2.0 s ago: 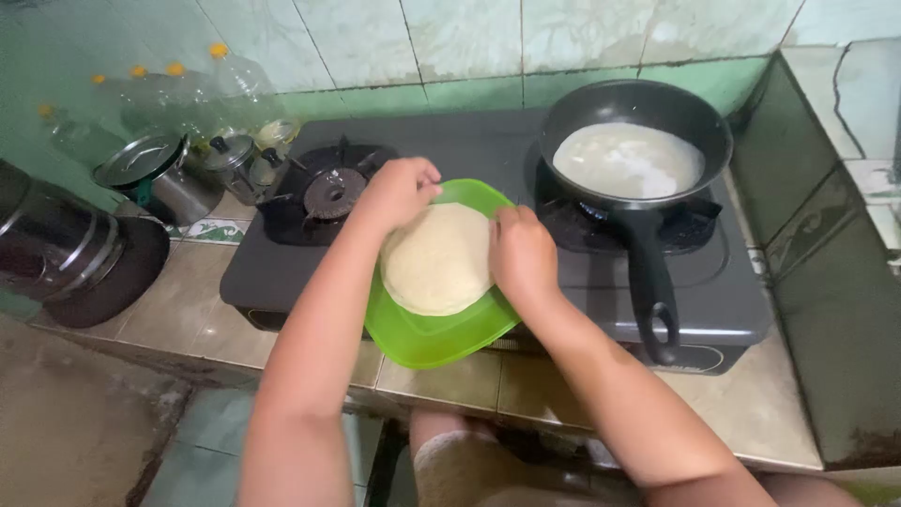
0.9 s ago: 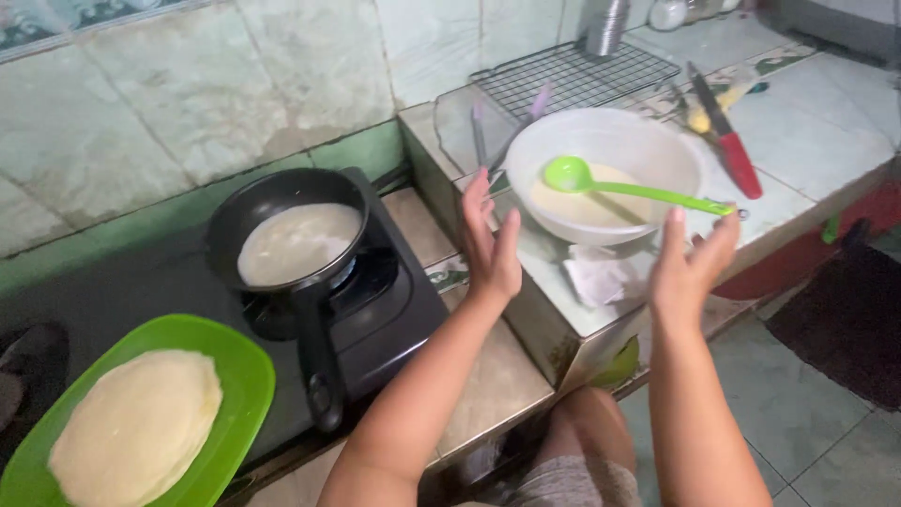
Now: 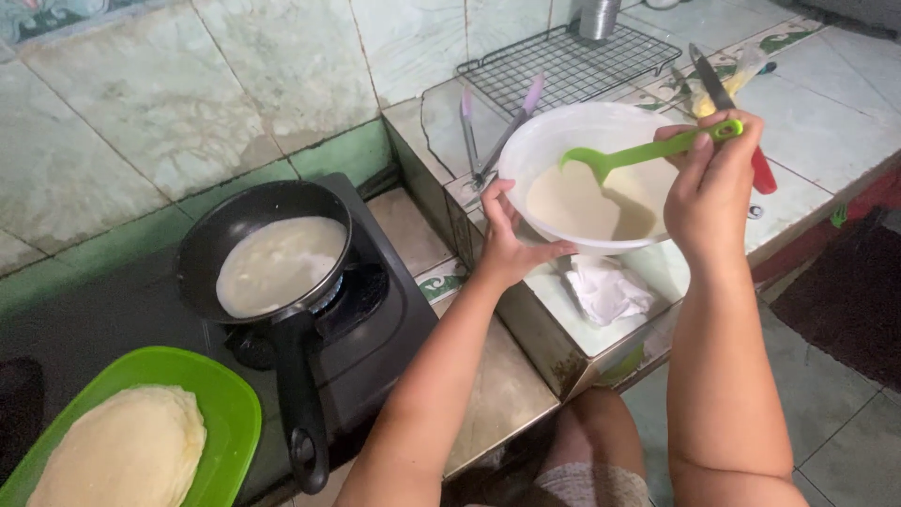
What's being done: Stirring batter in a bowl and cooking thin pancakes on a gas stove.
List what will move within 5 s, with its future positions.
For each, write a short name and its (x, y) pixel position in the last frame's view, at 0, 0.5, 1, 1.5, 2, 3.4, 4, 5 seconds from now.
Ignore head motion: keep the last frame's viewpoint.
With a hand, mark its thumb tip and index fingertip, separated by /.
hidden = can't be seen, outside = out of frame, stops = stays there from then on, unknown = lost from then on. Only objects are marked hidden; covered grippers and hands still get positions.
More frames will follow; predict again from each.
green plastic ladle: (645, 151) (649, 188) (634, 168) (637, 167) (647, 179) (642, 153) (663, 158) (657, 181)
right hand: (706, 131)/(710, 128) (719, 129)/(727, 138) (680, 133)/(695, 130) (676, 131)/(699, 126) (697, 136)/(718, 134) (688, 114)/(705, 117) (684, 92)/(716, 88) (704, 117)/(723, 113)

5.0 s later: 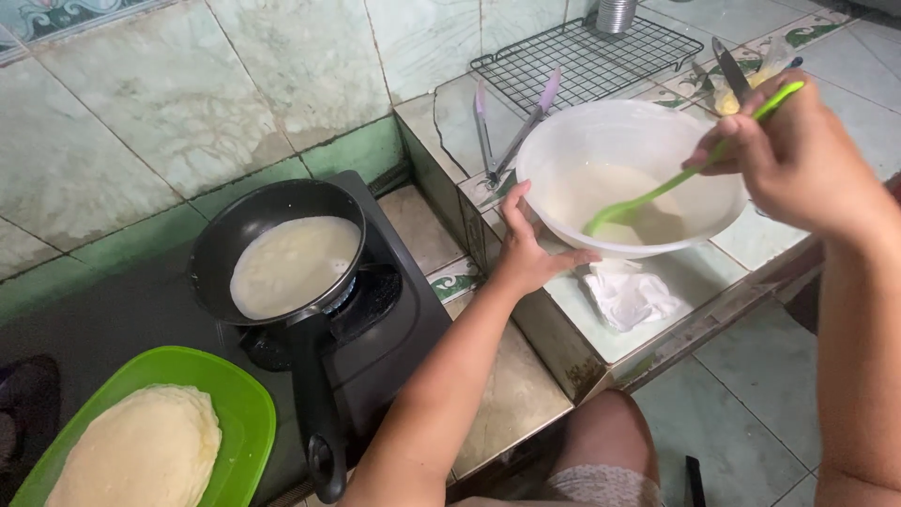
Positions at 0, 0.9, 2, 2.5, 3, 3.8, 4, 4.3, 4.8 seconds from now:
green plastic ladle: (679, 179) (664, 143) (696, 148) (647, 148) (670, 174) (618, 158) (598, 163) (597, 176) (682, 198)
right hand: (735, 113)/(755, 110) (700, 101)/(732, 97) (752, 94)/(771, 103) (681, 111)/(702, 117) (706, 143)/(733, 140) (598, 163)/(619, 152) (599, 168)/(616, 152) (615, 179)/(635, 160) (749, 183)/(771, 171)

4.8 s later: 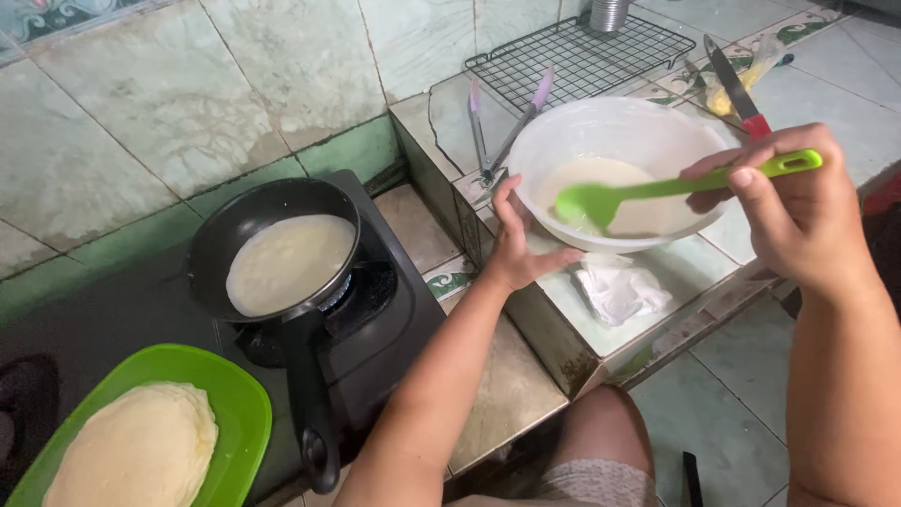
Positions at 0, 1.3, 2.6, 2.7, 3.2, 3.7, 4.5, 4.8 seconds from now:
green plastic ladle: (669, 187) (590, 160) (595, 155) (586, 160) (639, 174) (578, 159) (632, 146) (571, 157)
white plastic mixing bowl: (622, 173) (590, 168) (603, 184) (601, 182) (583, 176) (591, 177) (576, 178) (579, 180)
left hand: (579, 255)/(520, 177) (527, 206)/(494, 158) (558, 238)/(498, 193) (549, 233)/(494, 183) (485, 182)/(468, 149) (574, 235)/(497, 204) (522, 214)/(468, 193) (551, 234)/(488, 198)
right hand: (732, 171)/(752, 159) (625, 150)/(643, 140) (607, 153)/(634, 132) (608, 156)/(637, 138) (689, 154)/(724, 145) (604, 156)/(626, 139) (670, 122)/(701, 113) (597, 152)/(620, 135)

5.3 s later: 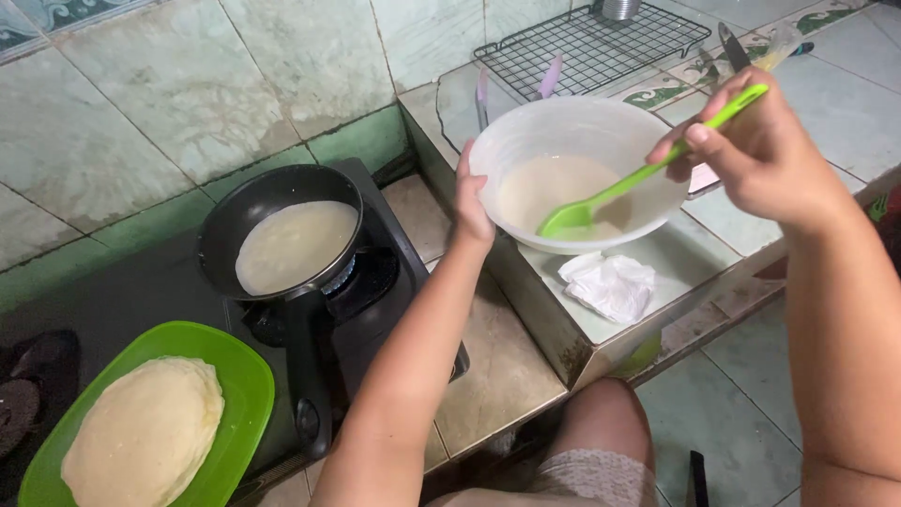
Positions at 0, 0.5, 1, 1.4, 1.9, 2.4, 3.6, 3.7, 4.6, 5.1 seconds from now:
green plastic ladle: (636, 177) (585, 144) (659, 153) (637, 143) (684, 59) (601, 128) (627, 146) (628, 153) (659, 84) (622, 126)
white plastic mixing bowl: (579, 173) (573, 169) (568, 164) (565, 164) (565, 164) (561, 162) (560, 162) (560, 162) (561, 161) (566, 157)
left hand: (475, 175)/(476, 140) (488, 194)/(484, 153) (493, 194)/(481, 167) (494, 196)/(460, 154) (493, 196)/(455, 156) (494, 196)/(458, 156) (497, 195)/(459, 157) (495, 195)/(457, 156) (494, 197)/(455, 158) (497, 187)/(455, 157)
right hand: (694, 129)/(719, 109) (619, 120)/(640, 106) (710, 96)/(727, 86) (715, 102)/(737, 98) (806, 48)/(806, 37) (646, 117)/(668, 116) (658, 99)/(679, 95) (662, 95)/(687, 93) (741, 60)/(768, 60) (658, 110)/(679, 109)

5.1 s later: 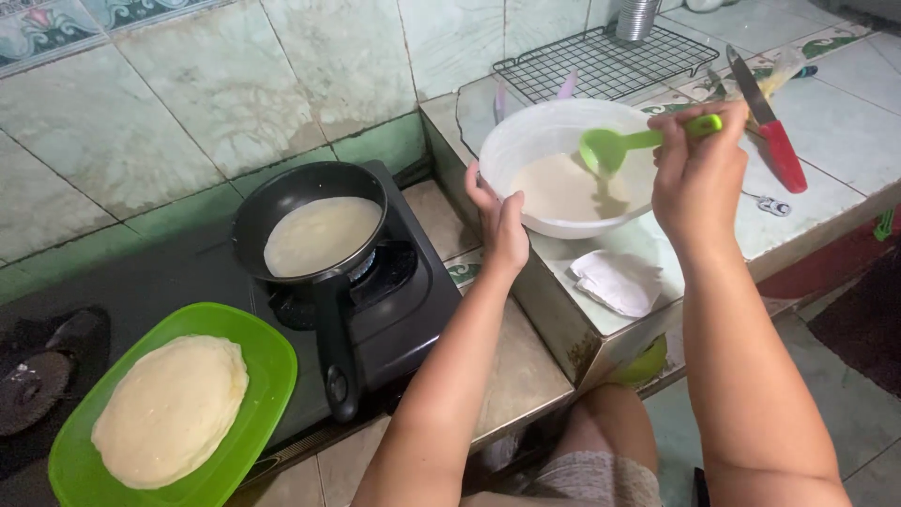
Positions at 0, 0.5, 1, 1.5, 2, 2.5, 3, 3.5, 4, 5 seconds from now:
green plastic ladle: (638, 139) (603, 150) (643, 158) (614, 138) (599, 148) (649, 147) (620, 161) (654, 146) (629, 130) (622, 157)
left hand: (514, 194)/(474, 163) (517, 195)/(493, 164) (516, 197)/(496, 183) (566, 233)/(499, 186) stops
right hand: (673, 126)/(694, 125) (651, 115)/(666, 111) (688, 118)/(709, 108) (634, 113)/(659, 104) (620, 105)/(640, 96) (692, 100)/(711, 97) (667, 115)/(667, 127) (738, 94)/(748, 94) (681, 91)/(699, 89) (659, 106)/(676, 96)

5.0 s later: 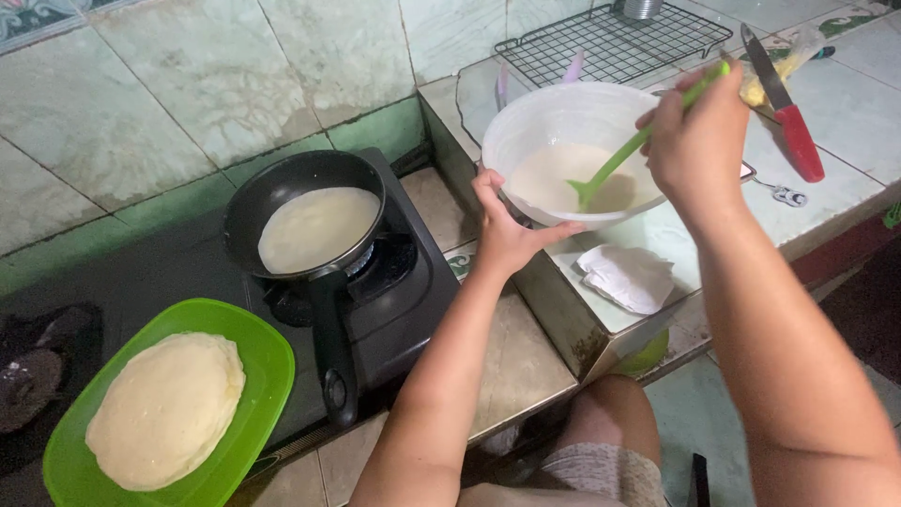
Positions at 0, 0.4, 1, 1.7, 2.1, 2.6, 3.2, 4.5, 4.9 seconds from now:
green plastic ladle: (632, 145) (636, 134) (611, 136) (594, 151) (642, 158) (629, 149) (665, 118) (485, 195) (485, 195)
white plastic mixing bowl: (583, 155) (587, 156) (581, 158) (572, 154) (584, 158) (584, 158) (598, 157) (480, 197) (480, 197)
crumpled white cloth: (626, 277) (626, 277) (626, 277) (626, 277) (626, 277) (626, 277) (626, 277) hidden (541, 267)
left hand: (573, 223)/(501, 177) (575, 224)/(504, 179) (574, 223)/(502, 177) (573, 222)/(502, 175) (574, 223)/(503, 177) (576, 225)/(504, 180) (588, 228)/(516, 173) (191, 302)/(177, 280) (117, 289)/(118, 252)
right hand: (673, 91)/(691, 81) (714, 94)/(731, 96) (637, 117)/(658, 107) (622, 97)/(637, 89) (668, 97)/(696, 91) (671, 102)/(688, 100) (732, 71)/(758, 76) unknown

